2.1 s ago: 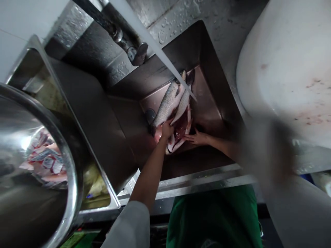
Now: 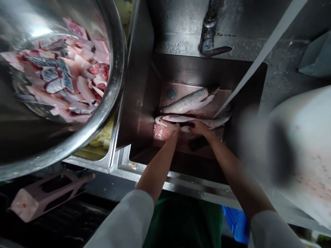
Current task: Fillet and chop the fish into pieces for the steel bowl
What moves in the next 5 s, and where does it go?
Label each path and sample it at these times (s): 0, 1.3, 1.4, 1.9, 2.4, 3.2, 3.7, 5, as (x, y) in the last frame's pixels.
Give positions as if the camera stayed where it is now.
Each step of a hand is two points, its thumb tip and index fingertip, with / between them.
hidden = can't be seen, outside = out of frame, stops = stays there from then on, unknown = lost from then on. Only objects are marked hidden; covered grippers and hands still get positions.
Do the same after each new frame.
gutted silver fish: (191, 124) (196, 124) (197, 122) (196, 124) (196, 122) stops
left hand: (179, 127)/(174, 120) (179, 128)/(181, 126) (179, 128)/(181, 126) (182, 132)/(183, 129) (183, 133)/(183, 129) (184, 134)/(184, 131) (182, 135)/(182, 130) (181, 137)/(181, 128)
right hand: (188, 128)/(187, 124) (180, 137)/(177, 132) (182, 137)/(178, 134) unknown

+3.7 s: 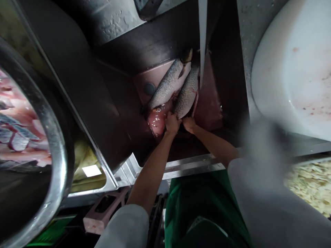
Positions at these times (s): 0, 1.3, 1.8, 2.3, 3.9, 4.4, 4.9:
green and yellow scouring sponge: hidden hidden hidden hidden (170, 120) (179, 103) hidden
left hand: (179, 120)/(177, 115) (179, 122)/(175, 114) (178, 123)/(178, 110) (175, 120)/(177, 108) unknown

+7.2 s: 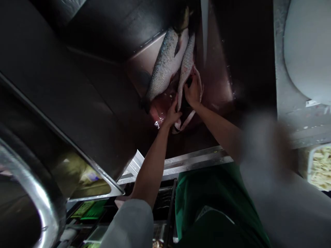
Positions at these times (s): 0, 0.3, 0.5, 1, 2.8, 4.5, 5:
gutted silver fish: hidden (187, 81) (187, 74) (184, 82) (185, 92) (185, 84) (196, 78)
green and yellow scouring sponge: (189, 81) (174, 99) (177, 83) (168, 103) (207, 97) (207, 97) (206, 93)
right hand: (183, 85)/(184, 79) (171, 100)/(171, 99) (178, 85)/(176, 84) (179, 100)/(174, 95) (177, 119)/(181, 120) (184, 128)/(184, 129) (203, 83)/(207, 65)

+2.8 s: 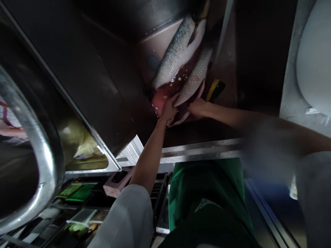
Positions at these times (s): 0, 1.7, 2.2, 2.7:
gutted silver fish: (192, 84) (193, 76) (206, 71) (206, 67)
green and yellow scouring sponge: (216, 90) (216, 90) (217, 83) (219, 75)
left hand: (180, 105)/(181, 94) (180, 100)/(181, 90) (194, 81)/(196, 75) (198, 70)/(197, 68)
right hand: (180, 110)/(183, 113) (185, 121)/(185, 122) (212, 77)/(219, 59) (217, 95)/(222, 90)

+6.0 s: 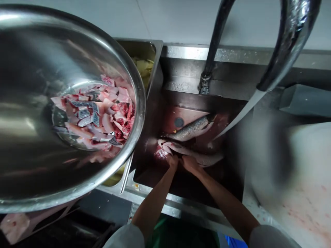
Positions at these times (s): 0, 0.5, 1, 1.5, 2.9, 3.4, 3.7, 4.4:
gutted silver fish: (189, 154) (182, 151) (188, 138) (184, 149) (191, 161) stops
gutted silver fish: (190, 130) (190, 130) (190, 130) (205, 126) (183, 186) outside (303, 238) (241, 197)
right hand: (181, 159)/(182, 160) (188, 148)/(186, 147) (199, 147)/(197, 145) (197, 173)/(198, 165) unknown

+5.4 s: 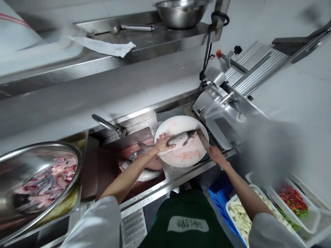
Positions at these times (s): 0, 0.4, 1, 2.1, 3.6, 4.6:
gutted silver fish: (170, 143) (171, 147) (174, 153) (171, 153) (174, 155) (166, 156)
steel cleaver: (204, 141) (204, 141) (202, 133) (184, 131) (184, 138) (179, 132)
right hand: (209, 149)/(209, 150) (210, 148)/(210, 151) (208, 146)/(208, 147) (193, 145)/(194, 148) (191, 148)/(191, 149) (185, 140)/(186, 141)

